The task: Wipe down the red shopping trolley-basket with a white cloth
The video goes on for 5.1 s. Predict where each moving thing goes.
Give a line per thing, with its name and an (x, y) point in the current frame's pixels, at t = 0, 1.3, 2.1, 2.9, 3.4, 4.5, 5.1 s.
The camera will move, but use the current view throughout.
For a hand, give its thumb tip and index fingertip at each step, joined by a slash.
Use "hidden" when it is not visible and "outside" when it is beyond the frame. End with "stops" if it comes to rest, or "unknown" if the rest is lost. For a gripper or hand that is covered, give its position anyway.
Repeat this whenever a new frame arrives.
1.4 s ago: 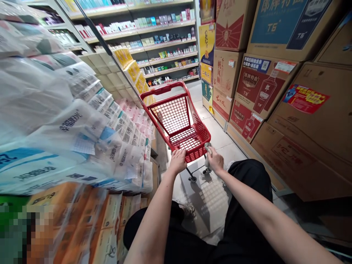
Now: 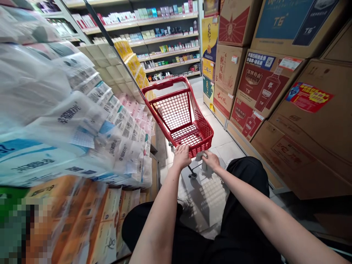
white cloth: (202, 159) (199, 155) (204, 152) (200, 157) (200, 154) (213, 132) (210, 133)
left hand: (188, 156)/(190, 149) (190, 157)/(192, 148) (189, 156)/(191, 149) (188, 156)/(191, 148) (189, 156)/(191, 148) (195, 157)/(197, 148) (193, 157)/(195, 149)
right hand: (203, 155)/(203, 152) (199, 159)/(198, 154) (204, 154)/(203, 149) (203, 161)/(202, 156) (203, 159)/(200, 155) (216, 127)/(217, 126) (206, 135)/(214, 135)

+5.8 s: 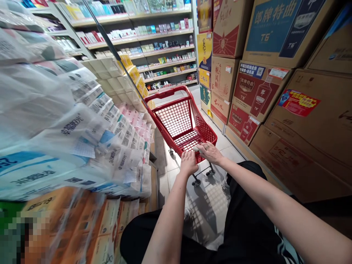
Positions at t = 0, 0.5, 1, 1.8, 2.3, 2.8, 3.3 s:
red shopping trolley-basket: (184, 129) (183, 130) (184, 128) (187, 127) (184, 126) (179, 128) (174, 131)
white cloth: (197, 150) (210, 142) (210, 140) (210, 150) (216, 147) (208, 144) (213, 148)
left hand: (195, 163)/(197, 155) (195, 163)/(198, 150) (192, 152)/(193, 153) (201, 151)/(201, 150) (204, 148)/(201, 145) stops
right hand: (200, 154)/(197, 147) (214, 145)/(211, 139) (212, 143)/(211, 138) (207, 141)/(209, 145) (211, 135)/(214, 141) (208, 146)/(208, 145) (207, 133)/(209, 140)

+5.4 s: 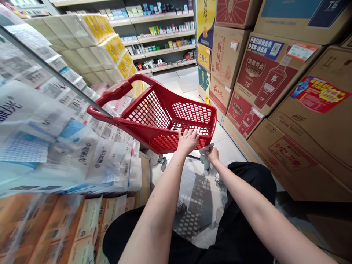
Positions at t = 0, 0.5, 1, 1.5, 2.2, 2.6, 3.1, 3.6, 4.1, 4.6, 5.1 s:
red shopping trolley-basket: (163, 120) (163, 120) (163, 121) (163, 122) (168, 123) (168, 125) (172, 129) (174, 131) (173, 132) stops
white cloth: hidden (205, 152) (203, 139) (202, 141) (217, 133) (220, 133) (176, 137) (222, 135) (202, 135) (208, 137) (216, 133)
left hand: (199, 136)/(197, 136) (199, 136)/(197, 135) (198, 136)/(198, 132) (175, 135)/(176, 130) (170, 134)/(171, 129) (164, 133)/(164, 135) (167, 136)/(167, 137) (166, 139)/(165, 137) (164, 138)/(160, 139) (163, 142)/(160, 142) (153, 142)/(156, 141)

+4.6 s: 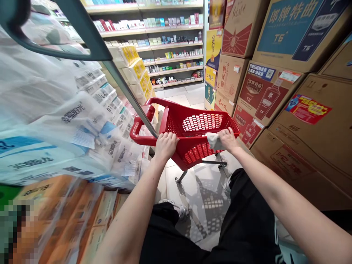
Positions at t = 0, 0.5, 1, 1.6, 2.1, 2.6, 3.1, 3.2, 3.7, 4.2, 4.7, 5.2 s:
red shopping trolley-basket: (186, 134) (187, 133) (187, 135) (187, 134) (191, 134) (193, 132) (191, 133) stops
white cloth: (214, 140) (221, 137) (181, 145) (214, 139) (210, 141) (221, 136) (213, 139) (223, 137) (197, 141) (226, 138) (195, 142) (233, 140)
left hand: (178, 140)/(176, 140) (172, 138)/(173, 139) (172, 140)/(173, 141) (175, 140)/(176, 140) (178, 139)/(178, 139) (195, 140)/(191, 138) (193, 141)/(193, 138) (192, 142)/(192, 138) (192, 141)/(193, 136) (190, 144)/(192, 138) stops
right hand: (221, 137)/(218, 134) (224, 137)/(225, 130) (182, 140)/(182, 137) (214, 137)/(214, 134) (213, 137)/(211, 134) (224, 134)/(221, 132) (217, 138)/(214, 134) (228, 137)/(225, 133) (203, 138)/(201, 135) (230, 137)/(227, 134) (201, 141)/(197, 134) (234, 143)/(233, 139)

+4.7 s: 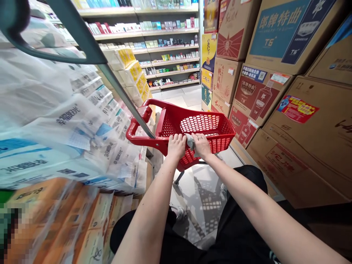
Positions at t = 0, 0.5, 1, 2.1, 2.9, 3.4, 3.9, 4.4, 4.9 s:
white cloth: (191, 142) (228, 140) (212, 142) (213, 144) (206, 148) (206, 153) (207, 144) (201, 147) (198, 147)
left hand: (184, 145)/(186, 138) (185, 144)/(187, 137) (188, 145)/(189, 136) (191, 143)/(193, 134) stops
right hand: (197, 142)/(193, 134) (229, 143)/(228, 138) (214, 146)/(214, 140) (215, 144)/(214, 141) (209, 150)/(206, 146) (211, 155)/(208, 150) (209, 147)/(208, 143) (204, 148)/(202, 143) (205, 149)/(199, 144)

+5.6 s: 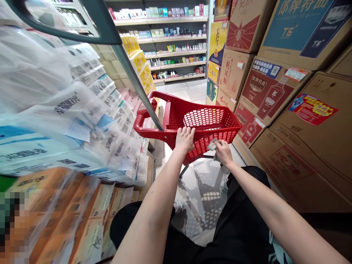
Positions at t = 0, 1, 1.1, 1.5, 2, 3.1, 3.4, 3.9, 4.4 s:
red shopping trolley-basket: (190, 128) (188, 133) (188, 134) (189, 134) (193, 132) (184, 130) (182, 129) (180, 129) (179, 129)
white cloth: (213, 145) (182, 139) (174, 139) (197, 145) (208, 135) (192, 146) (184, 156) (177, 154) (182, 159)
left hand: (194, 141)/(195, 128) (164, 135)/(158, 135) (164, 136)/(157, 136) (164, 138)/(156, 138) (172, 137)/(164, 137) (166, 138)/(159, 138) (165, 137)/(158, 138) (163, 136)/(157, 138) (163, 136)/(158, 140)
right hand: (217, 147)/(213, 141) (187, 137)/(181, 129) (180, 139)/(174, 130) (200, 139)/(196, 133) (206, 139)/(211, 131) (195, 144)/(194, 142) (187, 158)/(183, 153) (179, 147)/(180, 144) (184, 158)/(186, 150)

